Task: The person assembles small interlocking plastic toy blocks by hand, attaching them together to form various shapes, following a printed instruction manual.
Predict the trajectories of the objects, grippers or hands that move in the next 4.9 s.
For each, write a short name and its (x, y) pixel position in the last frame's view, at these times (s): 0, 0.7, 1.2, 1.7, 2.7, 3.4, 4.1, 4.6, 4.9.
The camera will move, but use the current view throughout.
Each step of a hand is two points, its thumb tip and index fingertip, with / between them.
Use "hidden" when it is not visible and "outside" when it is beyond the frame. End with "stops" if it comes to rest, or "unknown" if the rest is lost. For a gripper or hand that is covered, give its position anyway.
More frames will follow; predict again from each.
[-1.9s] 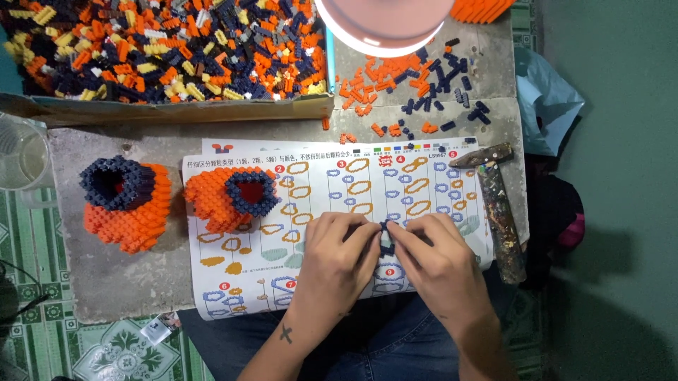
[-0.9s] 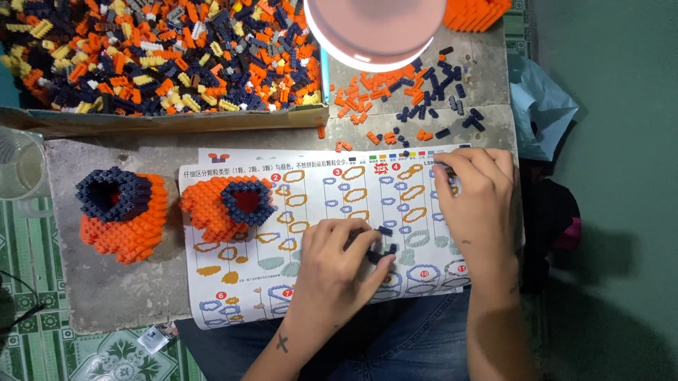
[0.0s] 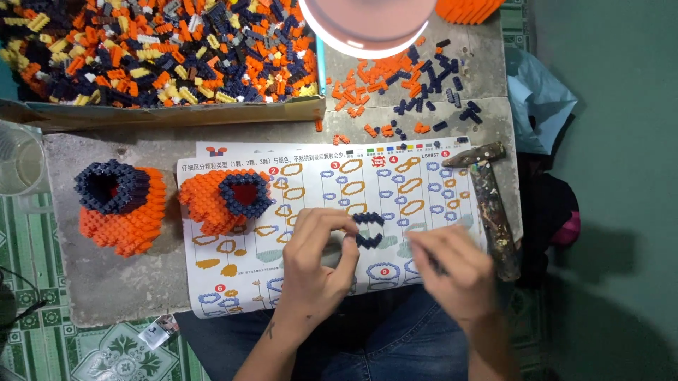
left hand: (350, 241)/(354, 233) (376, 249)/(367, 238) (371, 250)/(368, 240) (367, 250)/(367, 238) (337, 247)/(341, 231) (368, 241)/(364, 230) stops
right hand: (414, 247)/(409, 237) (408, 248)/(403, 238) (440, 153)/(444, 140) (438, 158)/(434, 144) (421, 246)/(415, 226) (399, 242)/(397, 231) (394, 240)/(395, 240) (387, 239)/(385, 240) (378, 234)/(377, 236)

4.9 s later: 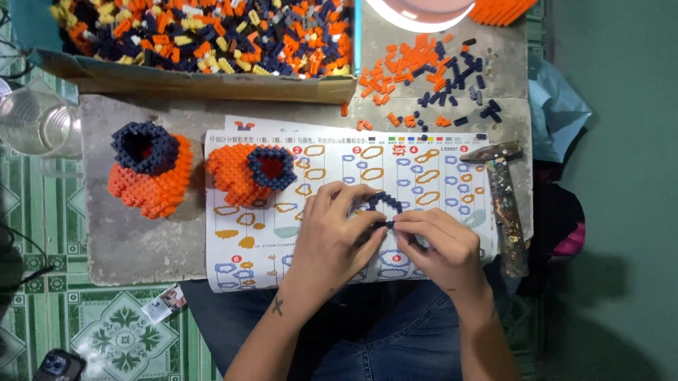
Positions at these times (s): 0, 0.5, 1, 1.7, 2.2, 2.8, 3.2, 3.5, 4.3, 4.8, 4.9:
navy block ring: (381, 210) (382, 209) (383, 210) (386, 213) (387, 213) (406, 253) (407, 266) (406, 264) (406, 253) stops
left hand: (382, 228)/(382, 222) (382, 228)/(382, 221) (383, 228)/(383, 222) (390, 231)/(384, 217) (384, 217)/(389, 188) (405, 255)/(404, 226) (406, 275)/(409, 249) (404, 273)/(404, 246) (402, 268)/(404, 238) stops
right hand: (394, 225)/(394, 226) (394, 225)/(393, 225) (398, 228)/(393, 228) (480, 187)/(476, 183) (468, 122)/(462, 117) (450, 253)/(458, 235) (420, 274)/(423, 249) (417, 272)/(425, 247) (409, 263)/(418, 248) stops

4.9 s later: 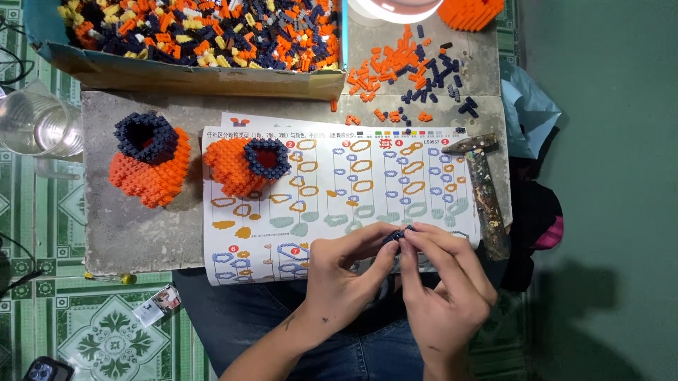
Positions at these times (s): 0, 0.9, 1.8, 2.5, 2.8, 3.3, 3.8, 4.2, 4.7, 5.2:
navy block ring: (398, 236) (415, 258) (400, 293) (401, 296) (401, 298) (405, 302) (406, 295) (394, 258) (384, 229) (367, 220)
left hand: (395, 254)/(397, 226) (402, 279)/(414, 247) (401, 304)/(401, 280) (400, 308)/(404, 287) (403, 309)/(403, 290) (412, 316)/(416, 298) (409, 307)/(411, 283) (392, 274)/(395, 253) (385, 242)/(395, 220) (362, 243)/(362, 214)
right hand: (402, 248)/(409, 231) (416, 275)/(424, 254) (412, 302)/(415, 283) (414, 310)/(414, 290) (414, 310)/(415, 293) (412, 312)/(415, 296) (415, 306)/(414, 289) (397, 269)/(397, 258) (386, 254)/(390, 225) (377, 255)/(383, 217)

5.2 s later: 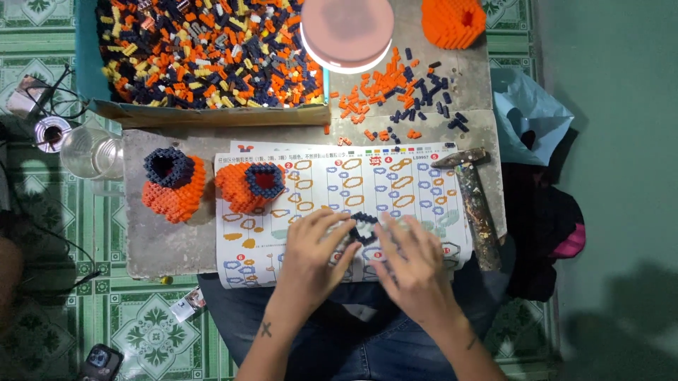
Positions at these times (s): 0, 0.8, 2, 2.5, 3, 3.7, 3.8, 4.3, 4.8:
navy block ring: (363, 228) (362, 228) (391, 237) (391, 233) (409, 234) (411, 235) (412, 235) (412, 232) (409, 229)
orange block shape with navy rim: (249, 185) (249, 185) (317, 214) (323, 215) (323, 212) (321, 213) (321, 211) stops
left hand: (357, 248)/(355, 222) (355, 244)/(354, 223) (325, 241)/(321, 195) (326, 243)/(326, 198) (321, 244)/(325, 203) (323, 236)/(323, 218) (323, 234)/(322, 216) (282, 230)/(260, 185) (309, 236)/(298, 182)
right hand: (373, 258)/(377, 225) (370, 272)/(368, 230) (408, 248)/(407, 233) (406, 242)/(406, 229) (425, 253)/(425, 223) (406, 249)/(405, 231) (407, 249)/(406, 231) (409, 244)/(407, 227) (404, 242)/(406, 223)

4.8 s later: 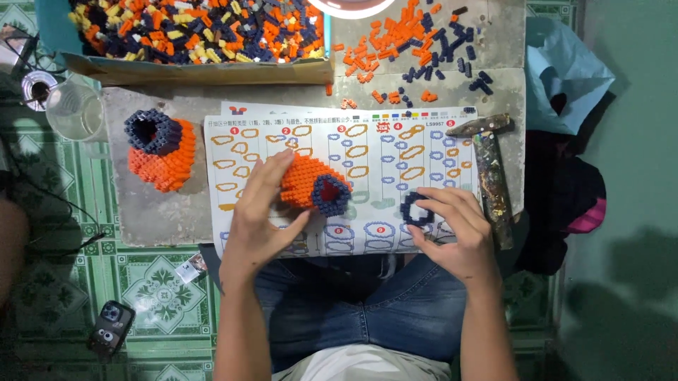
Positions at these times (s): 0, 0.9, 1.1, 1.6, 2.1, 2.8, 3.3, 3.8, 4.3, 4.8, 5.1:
left hand: (307, 212)/(294, 154) (312, 218)/(300, 166) (310, 218)/(298, 166) (309, 218)/(297, 167) (311, 217)/(300, 169) (311, 217)/(300, 167) (313, 217)/(301, 168) (314, 216)/(303, 168) (315, 217)/(305, 168) (324, 220)/(312, 166) (326, 216)/(313, 165)
right hand: (411, 221)/(414, 203) (413, 223)/(413, 203) (412, 227)/(414, 191) (430, 221)/(422, 191) (435, 221)/(423, 200) (436, 220)/(425, 198) (435, 221)/(422, 207) (413, 227)/(416, 200) (415, 226)/(415, 193) (419, 226)/(409, 197) (427, 224)/(411, 199)

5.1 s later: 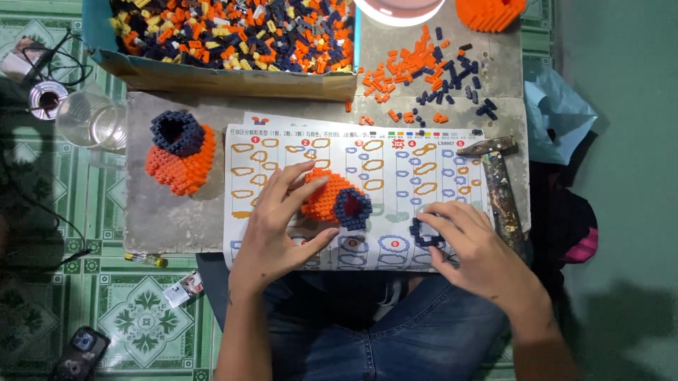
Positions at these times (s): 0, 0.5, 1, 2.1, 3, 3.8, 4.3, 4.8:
navy block ring: (428, 231) (357, 206) (353, 201) (353, 202) (351, 202) (355, 208) (356, 213) (383, 256)
orange block shape with navy rim: (336, 199) (329, 193) (325, 190) (329, 189) (329, 190) (335, 199) (338, 201) (362, 232)
left hand: (338, 233)/(330, 180) (336, 229)/(332, 188) (332, 223)/(328, 194) (335, 217)/(335, 200) (335, 216)/(336, 205) (332, 214)/(329, 175) (331, 213)/(310, 176) (383, 273)/(335, 205)
right hand: (433, 245)/(419, 218) (368, 225)/(350, 192) (369, 229)/(343, 188) (365, 227)/(346, 187) (363, 225)/(342, 192) (376, 212)/(367, 182) (364, 216)/(357, 183) (389, 264)/(384, 226)

